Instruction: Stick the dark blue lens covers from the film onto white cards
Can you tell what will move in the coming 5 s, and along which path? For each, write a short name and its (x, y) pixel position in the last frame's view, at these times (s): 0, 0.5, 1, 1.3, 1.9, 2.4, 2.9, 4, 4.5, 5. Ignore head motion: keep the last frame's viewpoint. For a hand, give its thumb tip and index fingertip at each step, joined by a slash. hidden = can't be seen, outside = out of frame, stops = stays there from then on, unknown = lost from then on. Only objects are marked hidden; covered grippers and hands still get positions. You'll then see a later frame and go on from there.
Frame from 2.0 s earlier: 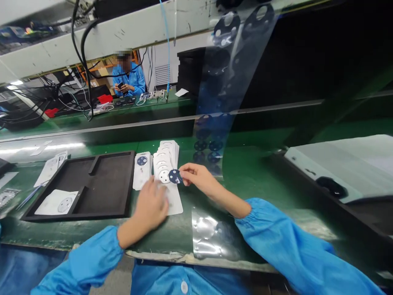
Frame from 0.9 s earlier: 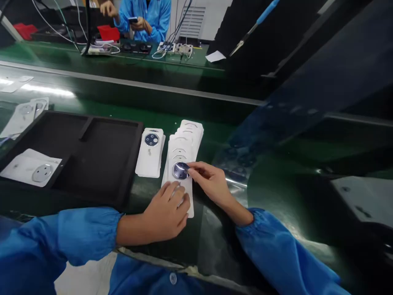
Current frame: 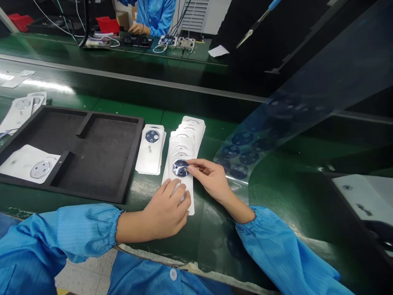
dark blue lens cover: (181, 168) (181, 168) (181, 168) (176, 166) (172, 198) (141, 130) (154, 133) stops
white card: (182, 187) (182, 187) (182, 187) (179, 186) (172, 221) (141, 152) (150, 148) stops
dark blue lens cover: hidden hidden hidden hidden (238, 244) (229, 238) (227, 229) (173, 191) stops
white card: hidden hidden hidden hidden (172, 217) (172, 217) (172, 217) (174, 209) (176, 212) (176, 213)
left hand: (187, 213)/(189, 195) (188, 212)/(189, 196) (187, 212)/(190, 195) (187, 212)/(189, 197) (172, 265)/(183, 244) (133, 196)/(153, 186) (157, 187)/(164, 179) (193, 266)/(197, 230) (191, 250)/(202, 233) (192, 254)/(205, 234)
right hand: (187, 167)/(185, 164) (187, 167)/(186, 164) (180, 171)/(185, 164) (181, 160)/(186, 157) (251, 203)/(240, 192) (233, 252)/(224, 230) (230, 232)/(223, 220) (177, 192)/(183, 180) (181, 193)/(186, 186) (178, 193)/(184, 187)

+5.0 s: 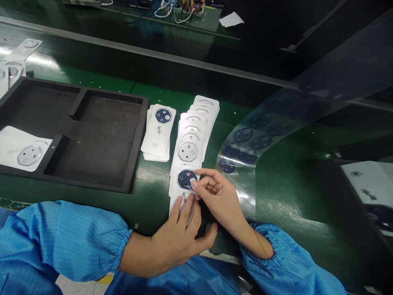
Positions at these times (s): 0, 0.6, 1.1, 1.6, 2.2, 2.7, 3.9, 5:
dark blue lens cover: (187, 179) (187, 179) (187, 178) (187, 175) (186, 193) (171, 110) (161, 110) (161, 110)
white card: (184, 200) (184, 200) (183, 197) (180, 194) (182, 215) (164, 132) (158, 128) (158, 128)
left hand: (203, 239)/(218, 221) (202, 241)/(219, 222) (202, 242)/(219, 224) (190, 243)/(212, 221) (182, 252)/(191, 228) (146, 166)/(164, 148) (216, 267)/(205, 206) (213, 264)/(206, 204)
right hand: (191, 181)/(195, 174) (191, 181)/(195, 172) (190, 179)/(193, 181) (206, 161)/(208, 157) (230, 161)/(228, 147) (240, 169)/(245, 173) (199, 174)/(200, 165) (196, 177)/(197, 168)

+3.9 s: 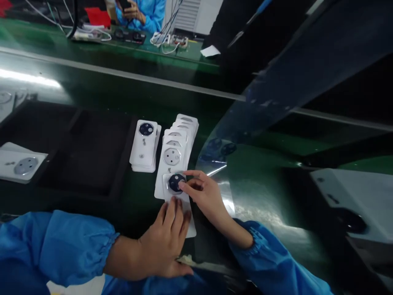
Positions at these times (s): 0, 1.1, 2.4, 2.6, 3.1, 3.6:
dark blue lens cover: (177, 183) (176, 185) (179, 184) (179, 185) (180, 187) (177, 193)
white card: (179, 204) (178, 205) (182, 205) (182, 205) (182, 208) (180, 217)
red cable with white clip: hidden (229, 193) (229, 193) (229, 193) (229, 193) (274, 171)
left hand: (197, 276)/(187, 214) (195, 273)/(188, 212) (195, 272)/(190, 216) (194, 271)/(190, 216) (192, 273)/(191, 216) (180, 259)/(189, 226)
right hand: (180, 183)/(182, 175) (178, 186)/(180, 178) (176, 190)/(184, 174) (178, 188)/(181, 174) (193, 178)/(188, 170) (251, 165)/(249, 159)

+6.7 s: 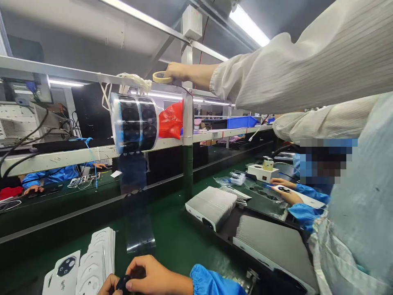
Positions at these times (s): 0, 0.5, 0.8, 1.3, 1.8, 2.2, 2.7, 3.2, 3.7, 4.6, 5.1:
dark blue lens cover: (123, 284) (131, 268) (137, 252) (127, 264) outside outside outside outside outside stops
right hand: (127, 292)/(125, 279) (132, 265)/(136, 262) (138, 249)/(142, 250) (124, 263)/(132, 264) outside outside outside outside outside stops

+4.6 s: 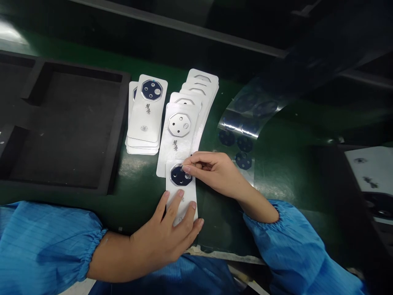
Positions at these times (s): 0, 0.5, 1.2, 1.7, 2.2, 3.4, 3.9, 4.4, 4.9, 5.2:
dark blue lens cover: (181, 175) (181, 174) (181, 175) (179, 172) (177, 172) (153, 84) stops
white card: (182, 194) (181, 194) (181, 194) (180, 193) (180, 194) (149, 107) stops
dark blue lens cover: hidden hidden hidden hidden hidden (256, 154) (279, 162) (196, 195) (191, 193) (191, 192)
white card: hidden hidden hidden hidden (171, 144) (170, 146) (184, 204) (185, 206) (190, 210) (191, 209)
small stack of white cards: hidden hidden hidden hidden hidden hidden (178, 186) (182, 193) (186, 195) (188, 195)
left hand: (187, 237)/(202, 220) (187, 238)/(203, 220) (188, 236)/(203, 220) (186, 241)/(201, 219) (185, 248)/(202, 218) (186, 186)/(191, 161) (212, 262)/(222, 226) (204, 242)/(218, 226) (207, 246)/(220, 227) (206, 244)/(220, 227)
right hand: (182, 167)/(182, 171) (183, 167)/(182, 170) (182, 167)/(181, 170) (179, 174)/(183, 168) (187, 157)/(189, 158) (252, 161)/(247, 147) (274, 172)/(288, 181) (207, 197)/(203, 192) (201, 194)/(200, 192) (200, 192)/(199, 191)

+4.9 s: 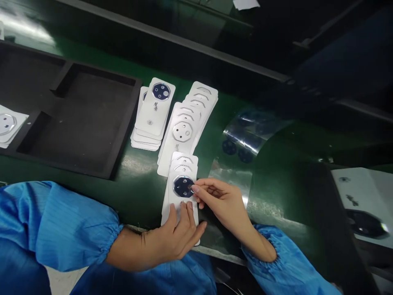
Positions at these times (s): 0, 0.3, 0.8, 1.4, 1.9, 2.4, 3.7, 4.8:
dark blue lens cover: (184, 187) (183, 186) (183, 185) (183, 185) (184, 185) (184, 186) (185, 91) (168, 86)
white card: (182, 205) (183, 204) (183, 204) (183, 204) (183, 204) (181, 207) (166, 120) (158, 105)
dark blue lens cover: hidden hidden hidden hidden hidden hidden (234, 138) (194, 187)
small stack of white cards: (180, 193) (182, 192) (182, 192) (182, 193) (181, 192) (176, 191) (169, 202) (179, 207)
left hand: (193, 238)/(206, 221) (192, 237)/(207, 221) (192, 235)/(207, 222) (193, 235)/(207, 221) (193, 237)/(207, 222) (191, 235)/(208, 223) (137, 142)/(162, 130) (187, 234)/(199, 219)
right hand: (192, 187)/(192, 187) (192, 186)/(192, 186) (192, 186)/(192, 186) (192, 186)/(191, 187) (190, 185)/(192, 189) (181, 176)/(195, 178) (232, 147)/(228, 144) (196, 187)/(198, 185)

